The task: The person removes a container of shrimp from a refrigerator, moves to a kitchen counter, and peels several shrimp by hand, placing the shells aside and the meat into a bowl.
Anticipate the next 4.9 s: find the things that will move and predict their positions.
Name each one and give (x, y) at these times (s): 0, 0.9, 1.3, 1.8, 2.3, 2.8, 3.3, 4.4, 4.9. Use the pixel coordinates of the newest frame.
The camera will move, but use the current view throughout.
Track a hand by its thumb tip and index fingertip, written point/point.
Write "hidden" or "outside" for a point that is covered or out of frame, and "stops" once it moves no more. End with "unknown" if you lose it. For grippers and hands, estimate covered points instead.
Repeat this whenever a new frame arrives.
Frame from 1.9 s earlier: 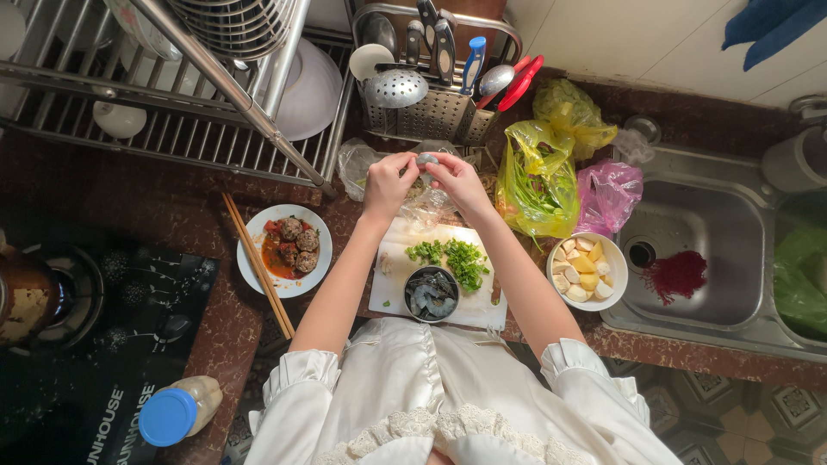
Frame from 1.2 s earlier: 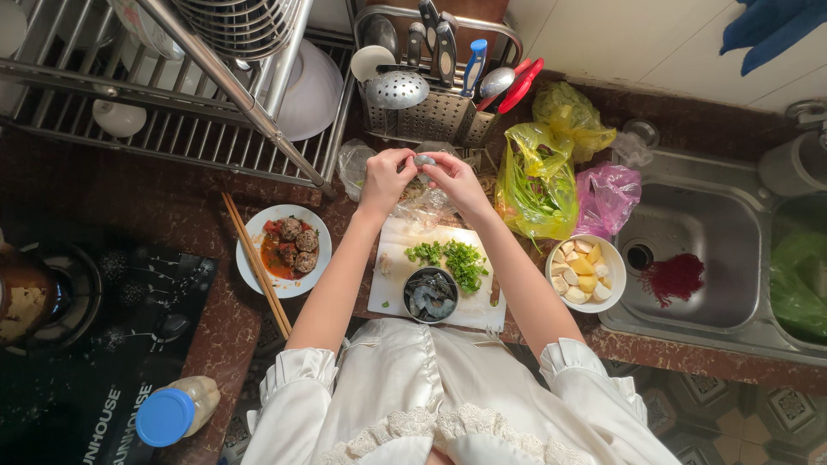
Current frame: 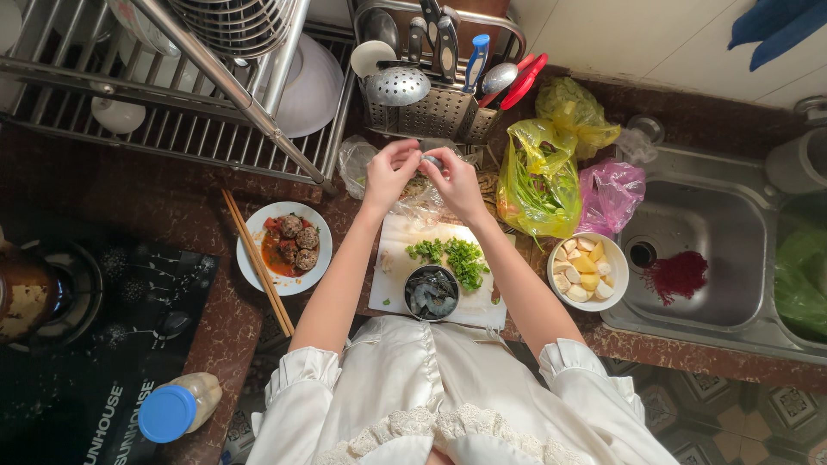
raw gray shrimp: (430, 161) (423, 162) (454, 161) (447, 163) (437, 164) (428, 166) (444, 172) (446, 178) (457, 205)
left hand: (417, 154)/(415, 144) (412, 160)/(405, 164) (379, 155)/(385, 157) (398, 167)/(402, 157) (417, 163)/(419, 151) (407, 157)/(409, 149) (402, 170)/(390, 151) (384, 158)/(383, 154) (398, 176)/(393, 176)
right hand: (424, 164)/(425, 158) (421, 167)/(425, 160) (452, 155)/(449, 151) (451, 158)/(442, 161) (443, 158)/(432, 164) (434, 166)/(425, 171) (448, 165)/(437, 168) (450, 170)/(440, 176) (463, 190)/(449, 195)

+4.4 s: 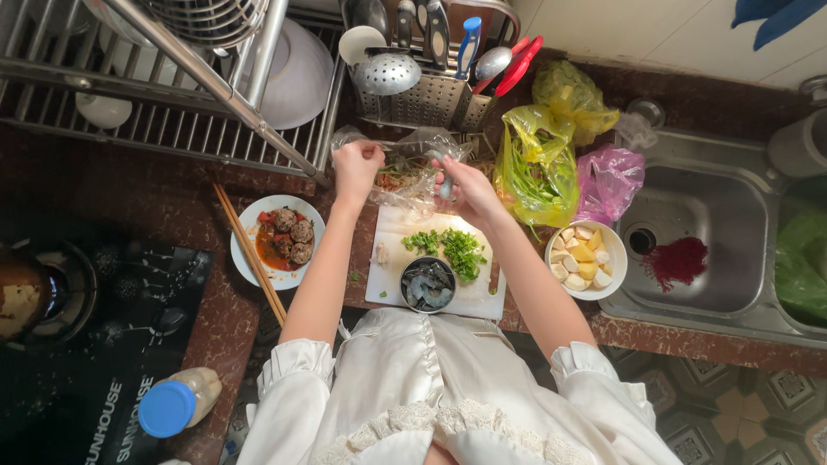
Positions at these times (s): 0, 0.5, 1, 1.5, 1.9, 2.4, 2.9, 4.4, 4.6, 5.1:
raw gray shrimp: (442, 169) (453, 196) (426, 266) hidden hidden hidden hidden hidden hidden hidden
raw gray shrimp: hidden hidden hidden hidden hidden (422, 216) (424, 160) (401, 142) stops
left hand: (378, 149)/(377, 145) (393, 167)/(388, 167) (413, 190)/(414, 173) (423, 283)/(409, 282) (425, 289)/(415, 291) (421, 226)/(421, 222) (419, 179)/(413, 170) (393, 153)/(402, 148) (391, 152)/(402, 149) (399, 151)/(392, 134)
right hand: (446, 161)/(435, 167) (459, 181)/(445, 187) (431, 273)/(428, 258) (443, 263)/(443, 251) (468, 242)/(464, 234) (456, 225)/(449, 217) (429, 169)/(432, 162) (432, 142)/(422, 145) (431, 139)/(417, 137) (415, 141)/(406, 142)

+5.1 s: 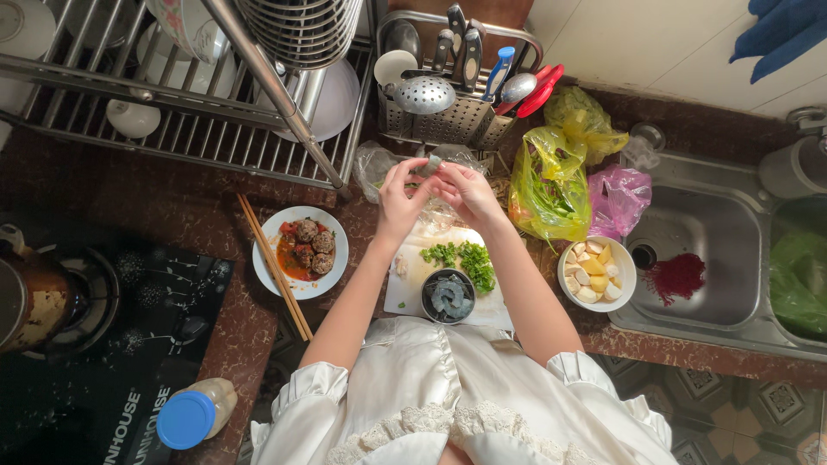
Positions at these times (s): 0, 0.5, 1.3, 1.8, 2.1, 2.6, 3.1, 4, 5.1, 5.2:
raw gray shrimp: (429, 165) (406, 164) (411, 168) (421, 167) (413, 166) (407, 163) (413, 165) (426, 167) stops
left hand: (432, 176)/(425, 160) (407, 168)/(405, 165) (410, 178)/(409, 171) (420, 179)/(419, 171) (408, 173)/(406, 168) (402, 166)/(396, 162) (414, 167)/(413, 167) (419, 168)/(417, 164) (420, 165)/(422, 160) (418, 164)/(414, 158)
right hand: (444, 165)/(434, 166) (433, 173)/(432, 172) (423, 176)/(420, 169) (428, 174)/(426, 173) (434, 174)/(435, 168) (434, 184)/(437, 177) (422, 179)/(419, 162) (437, 164)/(434, 154) stops

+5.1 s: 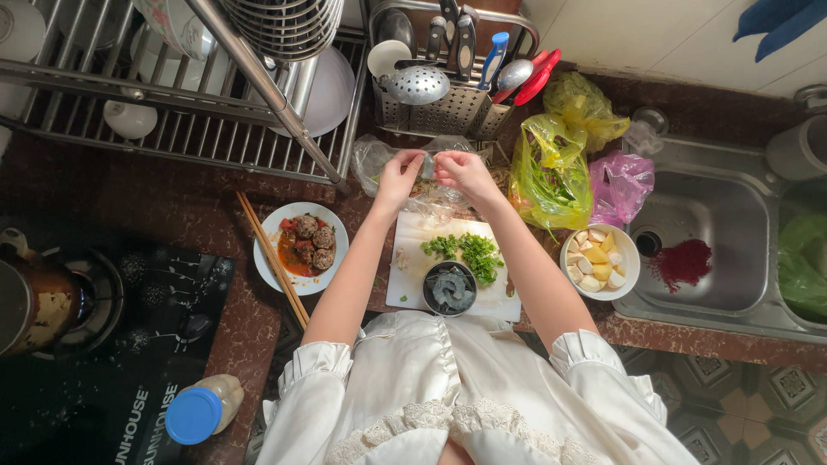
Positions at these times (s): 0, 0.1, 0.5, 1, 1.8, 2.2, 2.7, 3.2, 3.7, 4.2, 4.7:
raw gray shrimp: (426, 163) (423, 159) (425, 161) (420, 161) (415, 161) (424, 155) (430, 162) (433, 156) (453, 147) (450, 151) (449, 152)
left hand: (421, 157)/(423, 153) (419, 157)/(415, 151) (421, 161)/(425, 163) (410, 162)/(416, 165) (406, 162)/(408, 153) (420, 163)/(414, 152) (421, 163)/(419, 159) (413, 151)/(414, 151) (408, 162)/(406, 160) (421, 176)/(423, 160) (410, 182)/(415, 171)
right hand: (439, 157)/(433, 161) (439, 157)/(432, 161) (437, 159)/(431, 162) (440, 158)/(440, 160) (444, 168)/(438, 157) (431, 159)/(425, 159) (434, 153)/(427, 160) (443, 157)/(436, 153) (463, 146)/(457, 143) (458, 150)/(452, 149) (459, 149)/(452, 150)

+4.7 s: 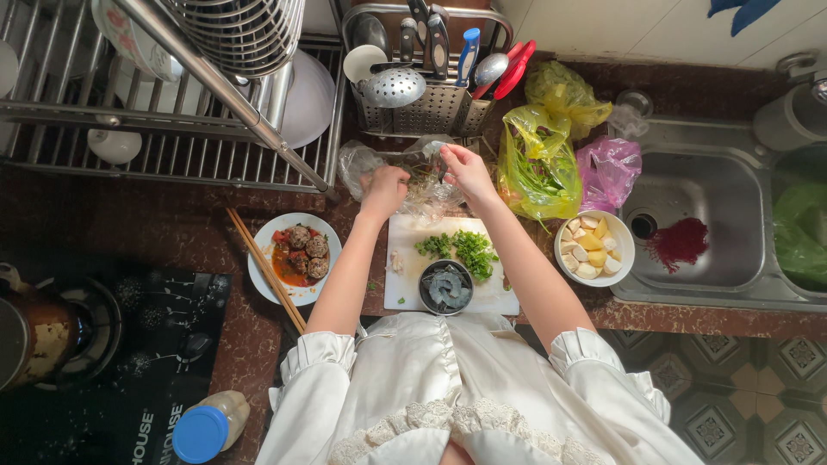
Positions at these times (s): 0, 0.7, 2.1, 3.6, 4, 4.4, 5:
raw gray shrimp: (435, 152) (429, 155) (424, 155) (419, 155) (404, 152) stops
left hand: (400, 184)/(405, 174) (393, 185)/(397, 174) (411, 155)/(413, 150) (409, 159)/(409, 148) (392, 153)/(393, 144) (396, 154)/(394, 145) (402, 156)/(403, 148)
right hand: (444, 148)/(438, 150) (437, 152)/(431, 152) (416, 162)/(420, 161) (413, 165)/(414, 170) (424, 167)/(422, 164) (420, 169)/(422, 162) (417, 168)/(420, 165)

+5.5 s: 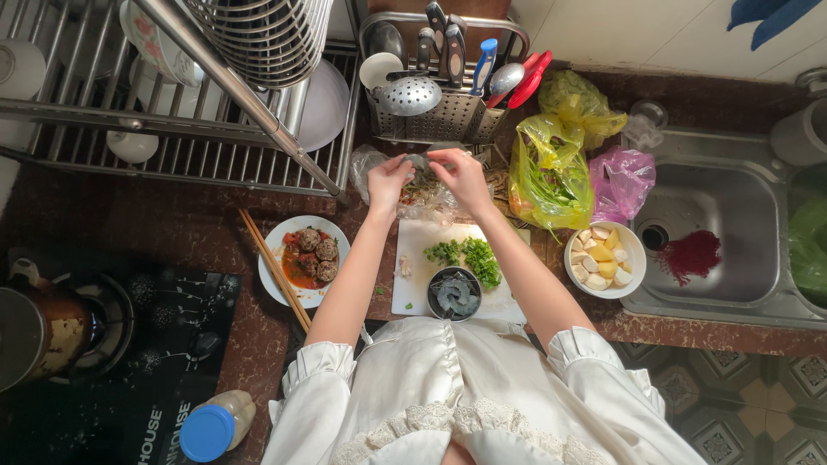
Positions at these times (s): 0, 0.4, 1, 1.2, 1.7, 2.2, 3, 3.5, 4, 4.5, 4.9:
left hand: (408, 162)/(407, 155) (421, 165)/(420, 160) (423, 168)/(426, 161) (420, 165)/(421, 156) (427, 167)/(429, 158) (409, 158)/(417, 161) (402, 164)/(404, 160) (411, 166)/(413, 165) (417, 175)/(416, 160) (417, 162)/(415, 161) (414, 159)/(411, 153)
right hand: (433, 165)/(430, 153) (429, 169)/(431, 161) (433, 164)/(437, 158) (437, 159)/(434, 159) (436, 156)/(430, 160) (440, 165)/(438, 168) (440, 177)/(437, 164) (429, 170)/(424, 159) (427, 168)/(423, 168) (430, 171)/(431, 165) (434, 167)/(435, 161)

